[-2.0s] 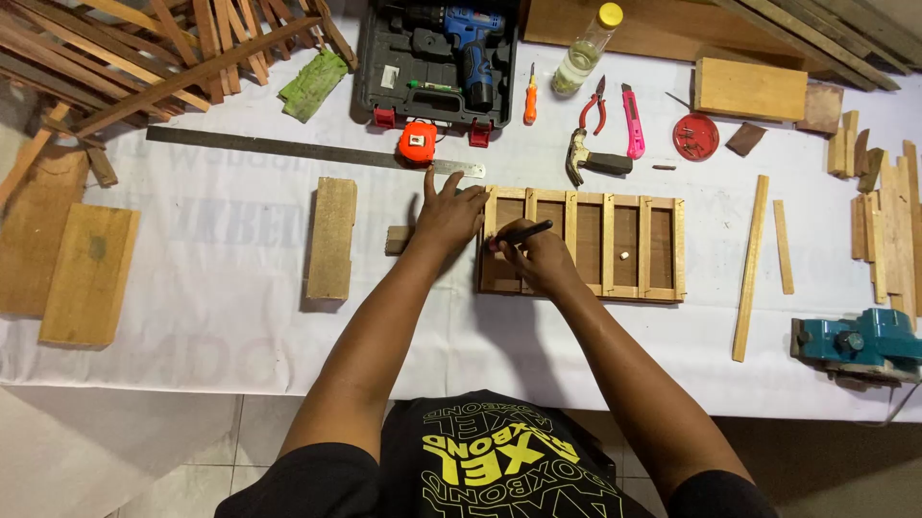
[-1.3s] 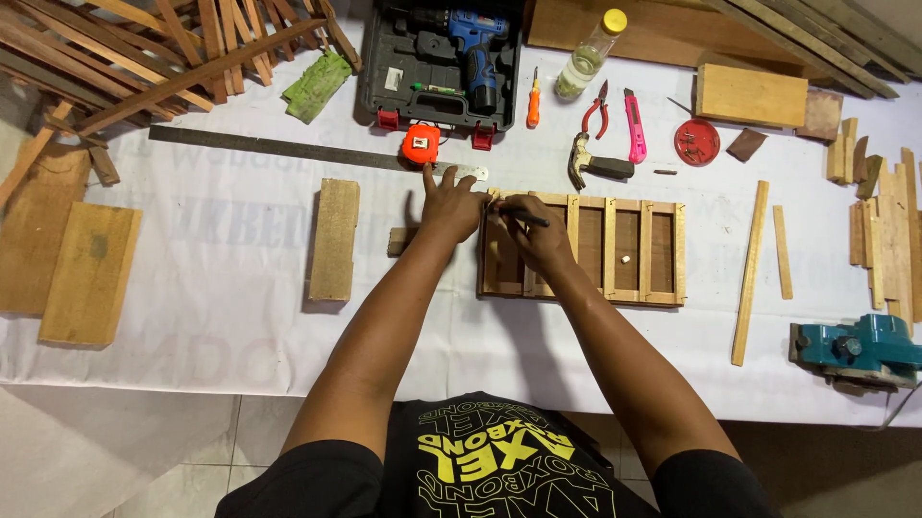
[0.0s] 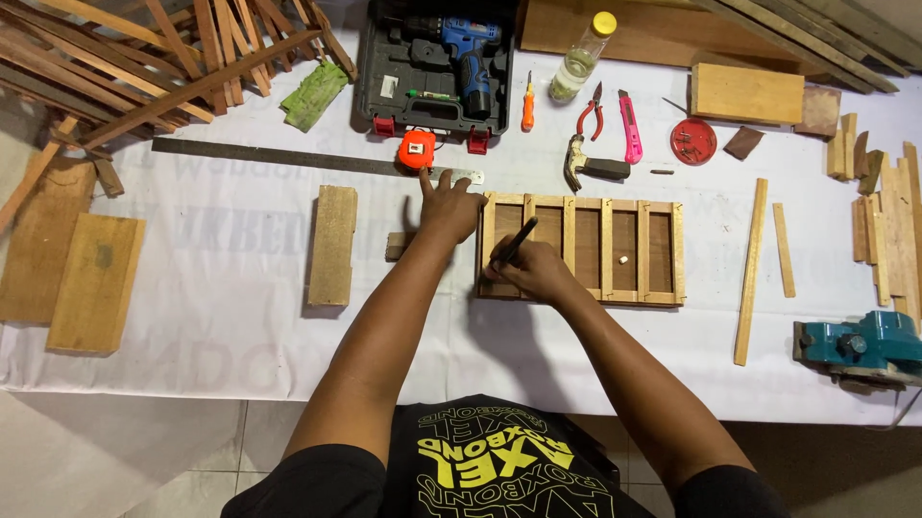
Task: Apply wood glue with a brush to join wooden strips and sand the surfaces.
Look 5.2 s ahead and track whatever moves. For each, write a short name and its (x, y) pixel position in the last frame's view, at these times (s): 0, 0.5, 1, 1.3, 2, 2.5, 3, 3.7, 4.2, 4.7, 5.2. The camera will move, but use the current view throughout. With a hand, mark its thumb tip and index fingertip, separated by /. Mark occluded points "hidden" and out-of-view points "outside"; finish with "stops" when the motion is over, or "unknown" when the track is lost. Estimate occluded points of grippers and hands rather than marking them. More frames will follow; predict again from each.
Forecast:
black brush with red band: (511, 246) (516, 221) (516, 235) (514, 204) (526, 215) (482, 198) (555, 202) (619, 213) (606, 233) (627, 232) (618, 244)
small teal cup: hidden hidden hidden hidden hidden (454, 211) (488, 207) (551, 199) (566, 208) (568, 211) (564, 217)
left hand: (474, 204)/(485, 203) (473, 203)/(483, 200) (475, 204)/(486, 205) (474, 203)/(483, 200) (456, 208)/(474, 187) (447, 236)/(451, 185) (491, 233)/(488, 181) (554, 222)/(548, 172) (570, 232)/(563, 181) (568, 235)/(563, 185) (563, 240)/(559, 191)
right hand: (489, 270)/(498, 266) (497, 219)/(498, 209) (498, 253)/(502, 250) (501, 206)/(500, 198) (503, 224)/(503, 215) (465, 207)/(467, 198) (531, 202)/(531, 197) (600, 218)/(599, 210) (594, 252)/(587, 246) (609, 237)/(609, 226) (604, 259)/(600, 254)

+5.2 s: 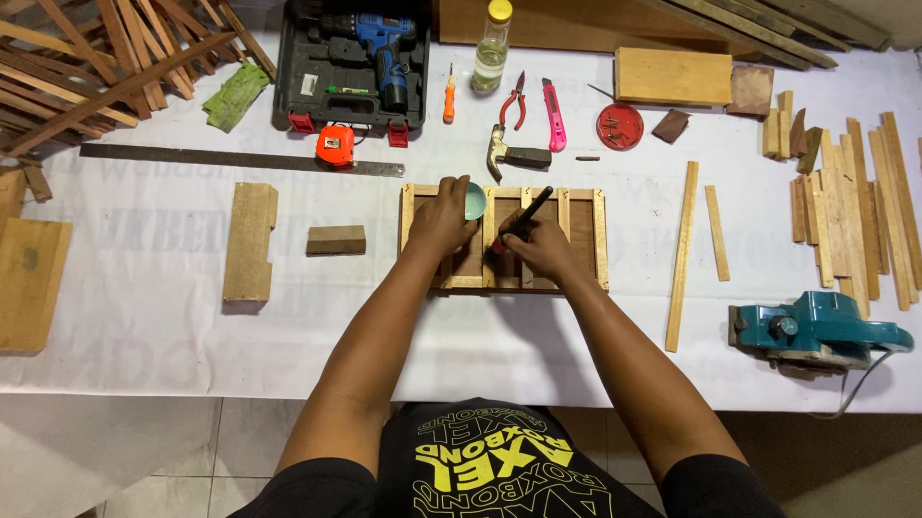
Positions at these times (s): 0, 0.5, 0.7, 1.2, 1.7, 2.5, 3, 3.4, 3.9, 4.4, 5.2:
black brush with red band: (519, 224) (515, 234) (524, 246) (542, 221) (570, 230) (568, 217) (575, 212) (573, 234) (572, 203) (593, 249) (739, 257)
small teal cup: (470, 201) (471, 204) (473, 204) (492, 221) (501, 228) (508, 217) (511, 216) (516, 221) (514, 220) (526, 225) (671, 266)
left hand: (471, 224)/(463, 177) (473, 227)/(465, 179) (475, 226)/(465, 178) (489, 246)/(491, 195) (503, 251)/(501, 200) (514, 237)/(504, 191) (518, 238)/(508, 190) (523, 243)/(513, 195) (517, 245)/(511, 196) (531, 251)/(525, 200) (675, 291)/(678, 242)
right hand: (504, 240)/(504, 236) (498, 242)/(497, 234) (504, 259)/(504, 251) (515, 223)/(515, 216) (545, 229)/(546, 222) (550, 228)/(548, 224) (557, 218)/(553, 208) (555, 249)/(551, 245) (553, 207)/(552, 199) (572, 256)/(570, 253) (717, 261)/(717, 257)

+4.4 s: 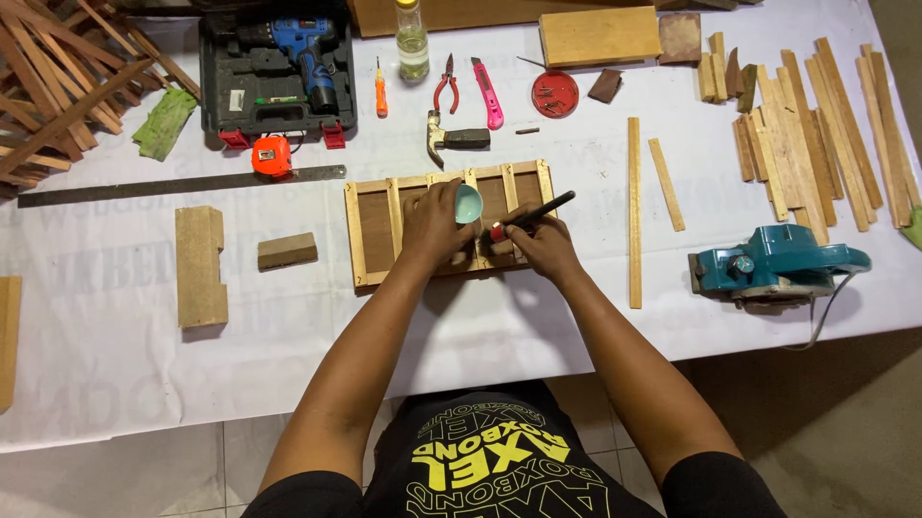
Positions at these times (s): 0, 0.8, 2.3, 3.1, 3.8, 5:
black brush with red band: (529, 217) (673, 203) (578, 206) (569, 199) (557, 184) (658, 195)
small teal cup: (465, 204) (602, 226) (607, 216) stops
left hand: (471, 229)/(457, 180) (621, 247)/(617, 198) (552, 227)/(548, 214) (539, 206)/(538, 192) (546, 209)/(536, 188) (641, 209)/(639, 195)
right hand: (510, 228)/(509, 225) (653, 210)/(653, 207) (563, 220)/(556, 211) (548, 205)/(543, 193) (542, 196)/(535, 187) (644, 201)/(640, 196)

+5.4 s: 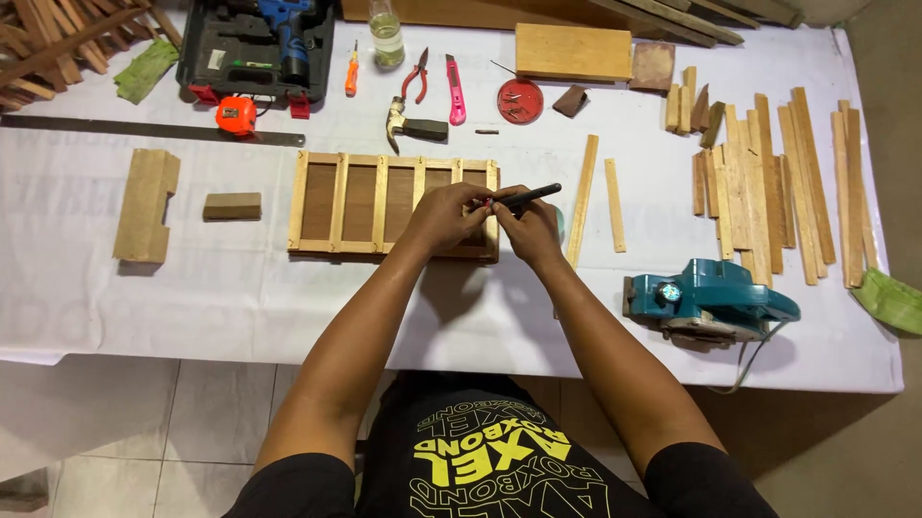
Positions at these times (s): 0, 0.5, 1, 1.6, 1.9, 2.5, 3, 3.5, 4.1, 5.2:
black brush with red band: (519, 199) (449, 195) (438, 179) (442, 207) (440, 180) (448, 206) (449, 185) (449, 204) (428, 211) (413, 153)
left hand: (493, 210)/(491, 196) (425, 219)/(427, 201) (422, 188)/(424, 171) (425, 231)/(424, 219) (423, 205)/(424, 190) (425, 227)/(424, 213) (429, 208)/(431, 194) (425, 226)/(427, 212) (402, 242)/(401, 226) (396, 186)/(392, 157)
right hand: (495, 206)/(497, 199) (430, 208)/(434, 201) (423, 184)/(426, 173) (428, 223)/(429, 218) (425, 195)/(429, 189) (430, 220)/(434, 211) (433, 198)/(435, 192) (431, 218)/(433, 209) (408, 228)/(408, 223) (397, 162)/(400, 155)

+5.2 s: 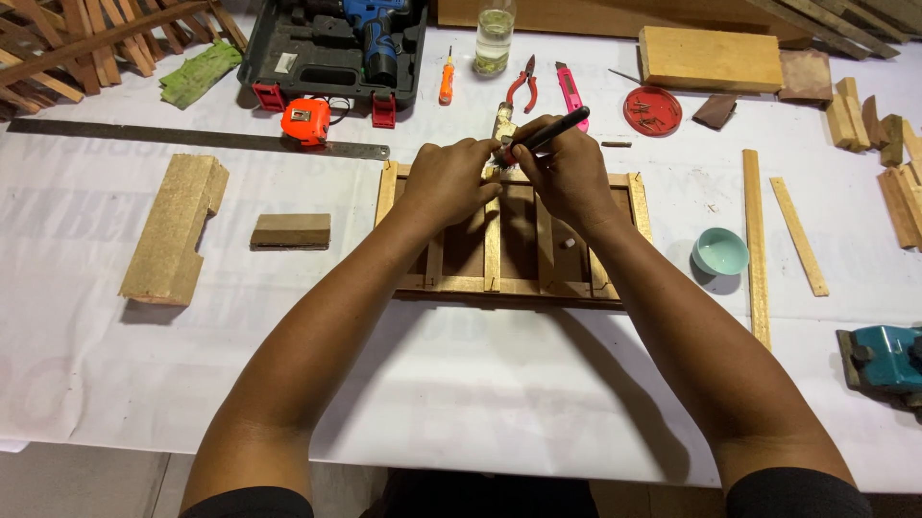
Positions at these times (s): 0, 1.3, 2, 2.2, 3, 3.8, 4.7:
black brush with red band: (542, 135) (581, 148) (600, 173) (596, 188) (632, 144) (654, 206) (716, 206)
left hand: (499, 194)/(494, 151) (518, 199)/(527, 161) (542, 220)/(550, 179) (534, 245)/(552, 219) (601, 188)/(596, 165) (619, 253)/(604, 237) (667, 265)/(653, 245)
right hand: (514, 149)/(519, 139) (554, 161)/(558, 156) (568, 190)/(570, 183) (568, 213)/(567, 210) (604, 165)/(610, 161) (626, 230)/(626, 227) (681, 230)/(683, 230)

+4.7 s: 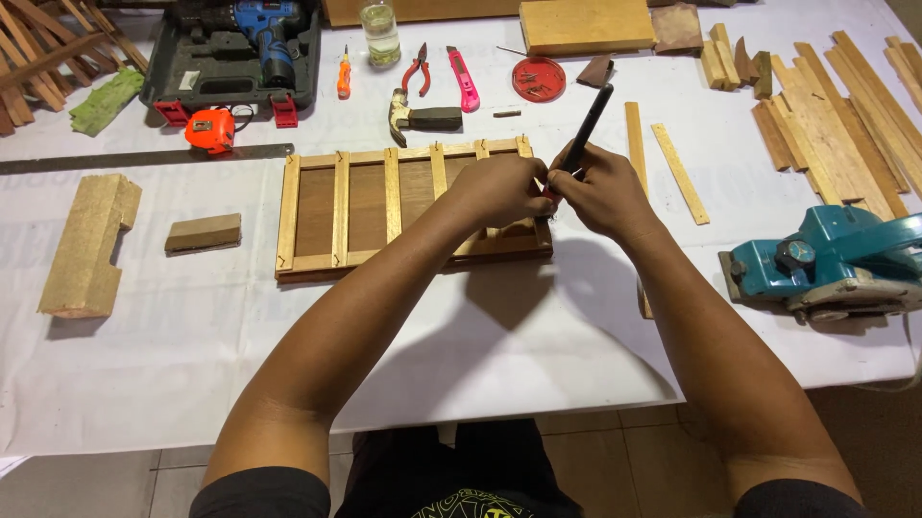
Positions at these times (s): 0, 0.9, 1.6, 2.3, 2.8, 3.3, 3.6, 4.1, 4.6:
black brush with red band: (578, 148) (561, 152) (516, 129) (518, 142) (494, 155) (456, 114) (456, 123) (465, 160) (428, 159)
left hand: (548, 210)/(539, 195) (542, 203)/(529, 191) (501, 182)/(485, 170) (499, 194)/(490, 184) (475, 208)/(459, 198) (442, 155)/(434, 143) (442, 154)/(435, 137) (454, 208)/(443, 201) (412, 209)/(399, 206)
right hand: (552, 175)/(557, 176) (540, 180)/(546, 177) (498, 155)/(505, 154) (496, 173)/(503, 168) (472, 183)/(476, 179) (437, 137)/(442, 126) (437, 140)/(441, 130) (448, 189)/(455, 186) (408, 186)/(412, 179)

